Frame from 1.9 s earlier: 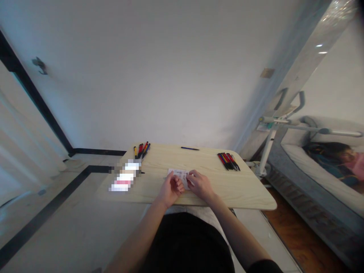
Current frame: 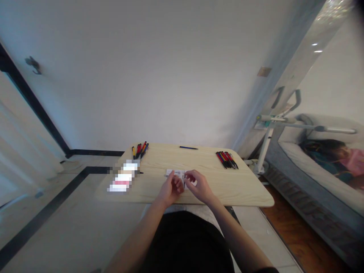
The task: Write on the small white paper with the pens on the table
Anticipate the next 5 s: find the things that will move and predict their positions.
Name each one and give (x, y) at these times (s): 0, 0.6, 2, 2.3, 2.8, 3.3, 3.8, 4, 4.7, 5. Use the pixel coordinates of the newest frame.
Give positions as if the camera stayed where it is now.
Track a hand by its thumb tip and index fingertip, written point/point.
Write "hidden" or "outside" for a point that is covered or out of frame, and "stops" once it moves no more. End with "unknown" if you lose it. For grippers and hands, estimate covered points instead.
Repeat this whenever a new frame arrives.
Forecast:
thin pen refill: hidden (171, 177) (171, 168) (178, 172) (172, 170) (169, 168) (170, 170) stops
left hand: (175, 171)/(176, 183) (179, 174)/(183, 181) (173, 170)/(166, 165) (178, 173)/(175, 169) (174, 170)/(170, 167) (168, 167)/(164, 166) (168, 168)/(166, 168) (168, 169)/(167, 169) stops
right hand: (188, 181)/(185, 176) (184, 181)/(182, 179) (194, 171)/(187, 169) (192, 171)/(187, 170) (185, 174)/(184, 170) (187, 173)/(186, 170) (189, 172)/(189, 172) (192, 170)/(190, 171) (191, 174)/(187, 174) (189, 176)/(186, 172)

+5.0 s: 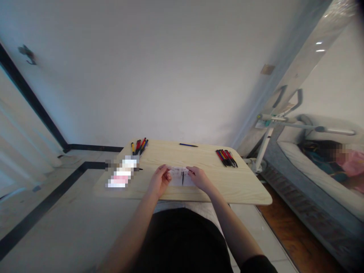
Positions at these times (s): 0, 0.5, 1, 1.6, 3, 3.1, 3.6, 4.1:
left hand: (168, 167)/(167, 167) (168, 167)/(167, 167) (168, 167)/(167, 168) (169, 168)/(168, 168) (173, 169)/(169, 167) stops
right hand: (189, 174)/(186, 169) (187, 174)/(184, 173) (189, 173)/(187, 172) (195, 174)/(193, 176) (186, 176)/(187, 173) (186, 176)/(186, 173) stops

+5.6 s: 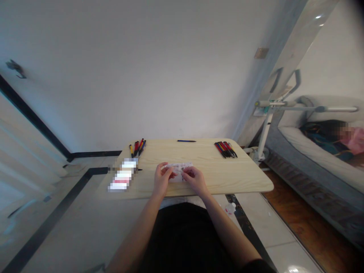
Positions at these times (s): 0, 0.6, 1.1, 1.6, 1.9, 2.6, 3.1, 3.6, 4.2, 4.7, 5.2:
left hand: (172, 168)/(168, 164) (172, 168)/(168, 165) (172, 168)/(167, 165) (170, 168)/(166, 164) (170, 168)/(167, 165) (170, 168)/(167, 165) (170, 168)/(168, 165) (170, 168)/(168, 165) (171, 168)/(168, 165) (170, 164)/(167, 158) (174, 164)/(176, 158)
right hand: (184, 174)/(184, 173) (183, 175)/(183, 171) (184, 175)/(183, 173) (189, 174)/(188, 172) (195, 169)/(194, 168) (189, 169)/(187, 170) (188, 170)/(187, 170) (187, 171)/(187, 171) (187, 171)/(187, 171) (189, 169)/(188, 169) (191, 168)/(189, 169)

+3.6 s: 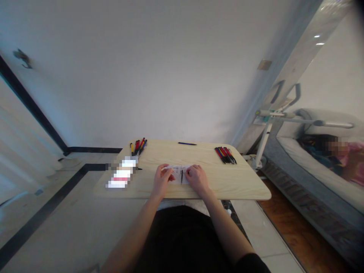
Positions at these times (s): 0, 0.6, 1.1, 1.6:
left hand: (172, 170)/(168, 166) (172, 170)/(169, 166) (171, 165)/(169, 159) (175, 166)/(177, 160)

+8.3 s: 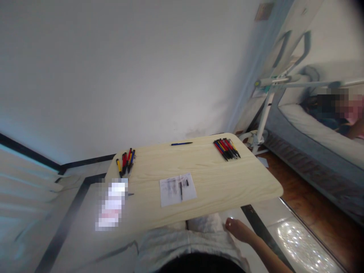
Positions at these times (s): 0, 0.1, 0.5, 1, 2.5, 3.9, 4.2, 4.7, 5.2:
right hand: (228, 226)/(227, 229) (228, 224)/(227, 226) (223, 231)/(218, 219) (208, 255)/(201, 248) (186, 188)/(185, 184) (189, 186)/(186, 185) (184, 193)/(180, 190) (190, 186)/(188, 183) (188, 186)/(189, 185)

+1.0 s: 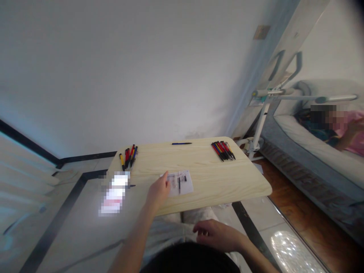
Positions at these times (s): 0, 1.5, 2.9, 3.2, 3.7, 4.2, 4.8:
left hand: (168, 182)/(167, 173) (171, 182)/(170, 175) (168, 182)/(169, 177) (172, 183)/(175, 183) (167, 180)/(169, 182) (167, 182)/(167, 187) (166, 181)/(167, 184)
right hand: (201, 239)/(194, 234) (184, 182)/(183, 179) (187, 180)/(184, 179) (182, 184)/(178, 182) (188, 180)/(186, 177) (186, 181)/(187, 180) (190, 181)/(188, 180)

